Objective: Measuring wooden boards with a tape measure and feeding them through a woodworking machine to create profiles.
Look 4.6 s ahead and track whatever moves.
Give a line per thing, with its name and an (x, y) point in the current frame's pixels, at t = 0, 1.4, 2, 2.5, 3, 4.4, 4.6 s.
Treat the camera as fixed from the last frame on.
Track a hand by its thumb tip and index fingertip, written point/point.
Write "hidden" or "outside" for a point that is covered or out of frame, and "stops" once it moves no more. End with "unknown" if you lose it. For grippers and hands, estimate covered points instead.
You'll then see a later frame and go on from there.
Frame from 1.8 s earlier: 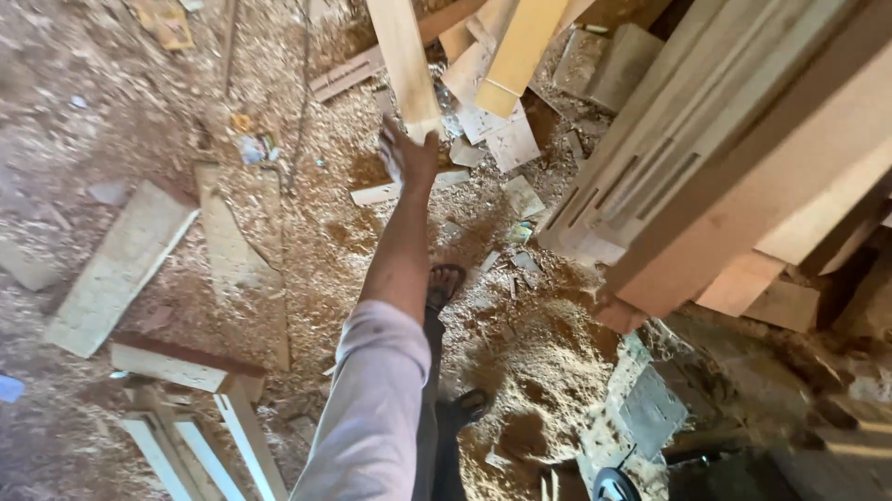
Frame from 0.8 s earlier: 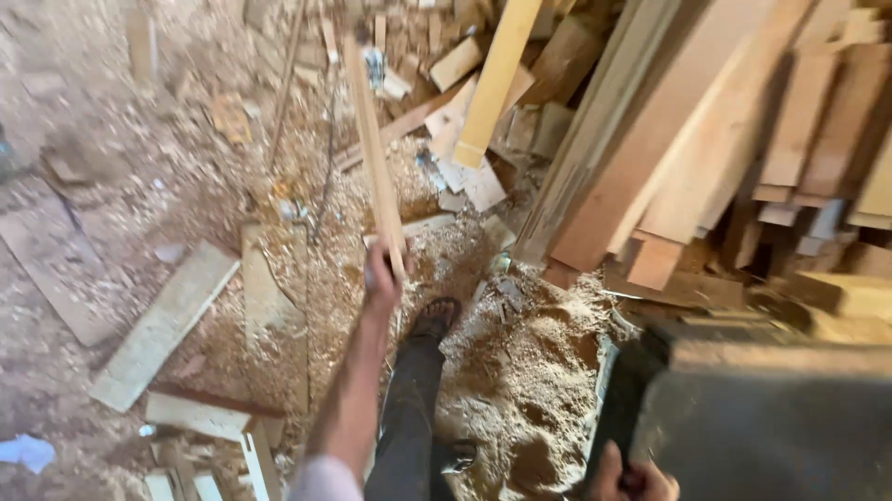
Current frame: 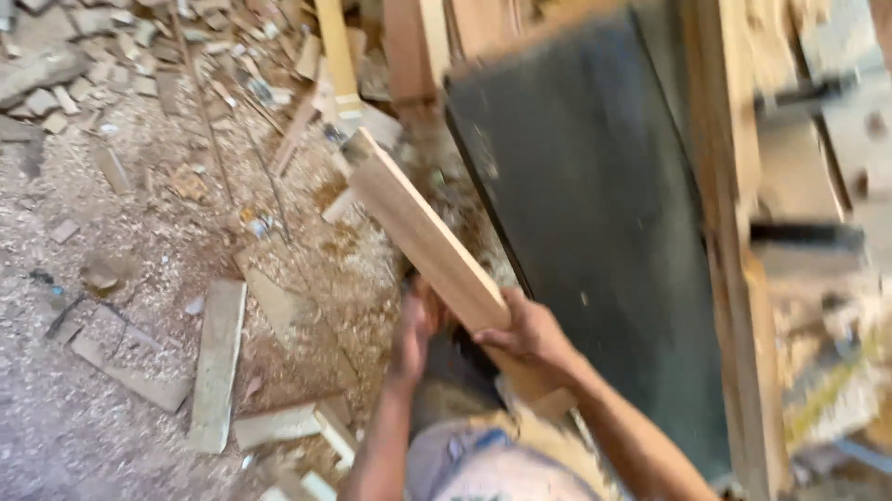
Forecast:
wooden board with tenon ends: (446, 264) (603, 381) (623, 402) (640, 419) (623, 407) (645, 426) (653, 434)
left hand: (427, 284)/(436, 292) (500, 309)/(507, 303) (534, 301)/(538, 294) (581, 342)/(565, 322) (559, 342)/(548, 327) (570, 345)/(616, 327) (609, 318)/(675, 357)
right hand: (475, 337)/(492, 293) (626, 452)/(674, 425) (674, 489)/(674, 462) (678, 443)/(635, 462) (672, 459)/(655, 471) (676, 477)/(700, 477) (672, 472)/(699, 475)

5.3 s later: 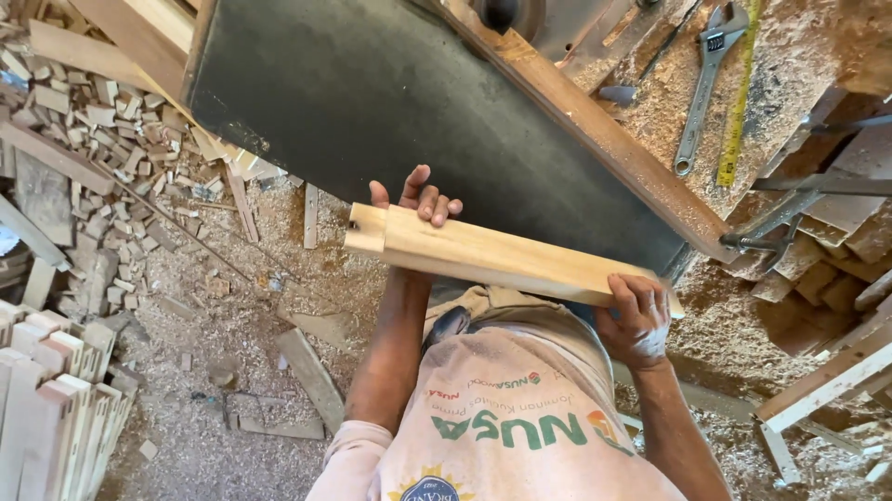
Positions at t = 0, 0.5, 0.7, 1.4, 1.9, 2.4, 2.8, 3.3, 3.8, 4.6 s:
wooden board with tenon ends: (509, 259) (558, 230) (578, 219) (596, 190) (586, 173) (575, 163) (568, 157) (556, 146) (540, 133) (520, 215)
left hand: (373, 184)/(422, 170) (455, 177)/(477, 183) (504, 185)/(511, 202) (556, 164)/(556, 193) (542, 139)/(539, 169) (533, 129)/(529, 160) (524, 122)/(519, 154) (508, 112)/(507, 143) (490, 94)/(493, 124) (485, 186)/(482, 214)
right hand: (596, 297)/(611, 281) (630, 300)/(649, 274) (650, 288)/(666, 274) (639, 264)/(656, 250) (629, 244)/(640, 228) (619, 238)/(631, 220) (611, 232)/(622, 214) (597, 220)/(608, 201) (581, 206)/(591, 188) (559, 274)/(590, 245)

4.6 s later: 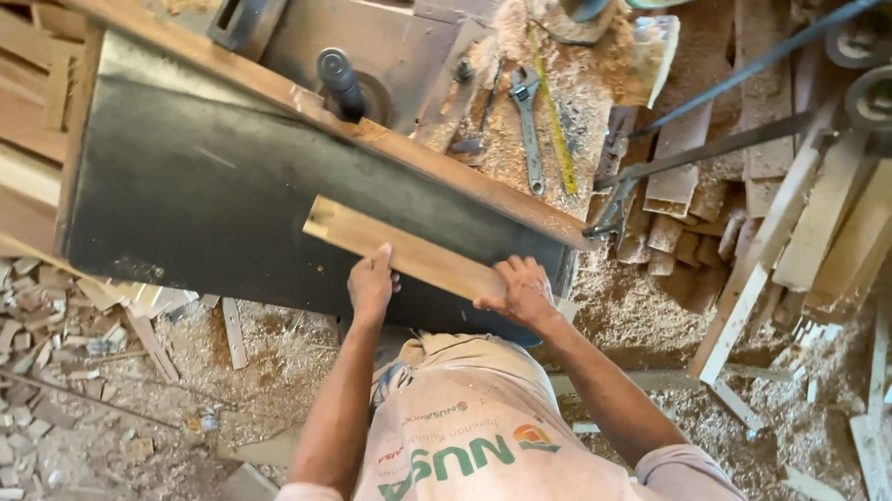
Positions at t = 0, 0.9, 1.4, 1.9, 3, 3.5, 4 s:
wooden board with tenon ends: (425, 262) (253, 325) (280, 394) (327, 403) (362, 401) (367, 396) (371, 394)
yellow measuring tape strip: (551, 109) (551, 109) (532, 31) hidden (342, 346) (345, 333) (354, 321)
left hand: (385, 245)/(391, 270) (254, 336)/(268, 292) (312, 383)/(238, 383) (354, 392)/(298, 393) (383, 405)/(337, 392) (390, 415)/(344, 397) (393, 415)/(348, 394)
right hand: (477, 303)/(494, 270) (395, 339)/(385, 304) (552, 108)/(576, 101) (591, 141)/(592, 144) (430, 336)/(429, 340) (409, 338)/(414, 341) (407, 332)/(399, 338)

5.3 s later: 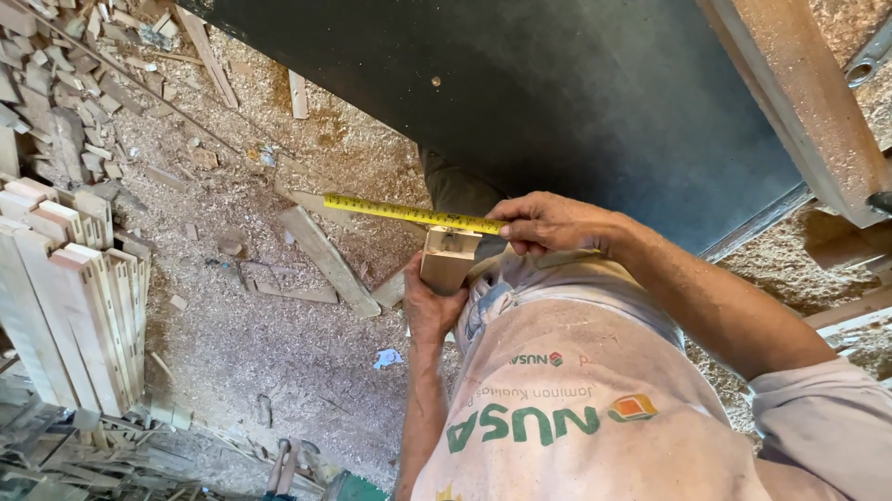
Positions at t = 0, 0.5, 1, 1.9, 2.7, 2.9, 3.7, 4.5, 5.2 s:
wooden board with tenon ends: (447, 262) (447, 262) (447, 263) (446, 260) (447, 257) (447, 256) (450, 249) stops
yellow measuring tape strip: (474, 224) (474, 226) (473, 227) (474, 221) (477, 218) (476, 216) (481, 203) (482, 185) (467, 175)
right hand: (502, 231)/(489, 239) (501, 233)/(485, 239) (502, 233)/(487, 240) (502, 228)/(487, 235) (502, 223)/(488, 230) (504, 223)/(489, 230) (512, 220)/(500, 225) (530, 204)/(521, 213) (522, 210)/(510, 217)

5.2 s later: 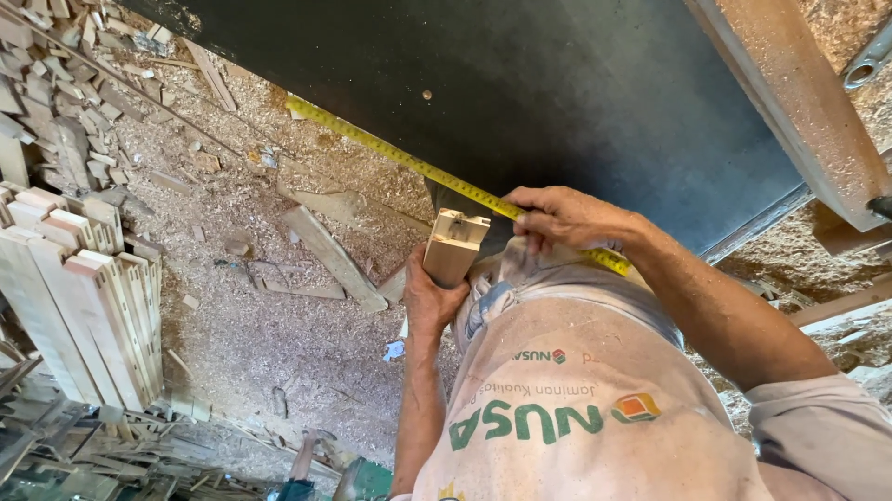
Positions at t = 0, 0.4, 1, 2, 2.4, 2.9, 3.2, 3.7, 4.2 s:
yellow measuring tape strip: (463, 186) (463, 189) (467, 198) (629, 217) (625, 224) (514, 221) (504, 228) stops
right hand: (518, 220)/(507, 226) (517, 224)/(515, 237) (527, 224)/(518, 231) (575, 203)/(590, 196) (568, 211)/(583, 209) (527, 228)/(518, 230) (516, 234)/(503, 244) (514, 223)/(506, 234) (516, 228)/(502, 236)

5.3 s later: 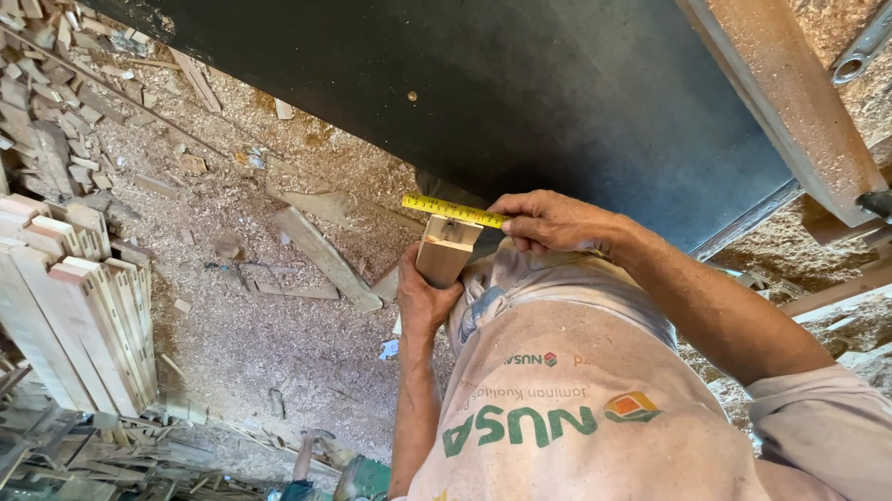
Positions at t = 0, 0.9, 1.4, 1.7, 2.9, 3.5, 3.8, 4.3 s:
wooden board with tenon ends: (445, 253) (444, 251) (446, 250) (445, 250) (447, 248) (440, 246) (438, 241) (431, 229)
yellow measuring tape strip: (495, 220) (495, 217) (497, 214) (498, 214) outside outside stops
steel adjustable wrench: (866, 45) (866, 45) (866, 45) (866, 45) (866, 45) (866, 45) outside hidden
right hand: (505, 226)/(492, 236) (502, 224)/(491, 233) (504, 223)/(489, 230) (505, 223)/(488, 228) outside outside outside outside

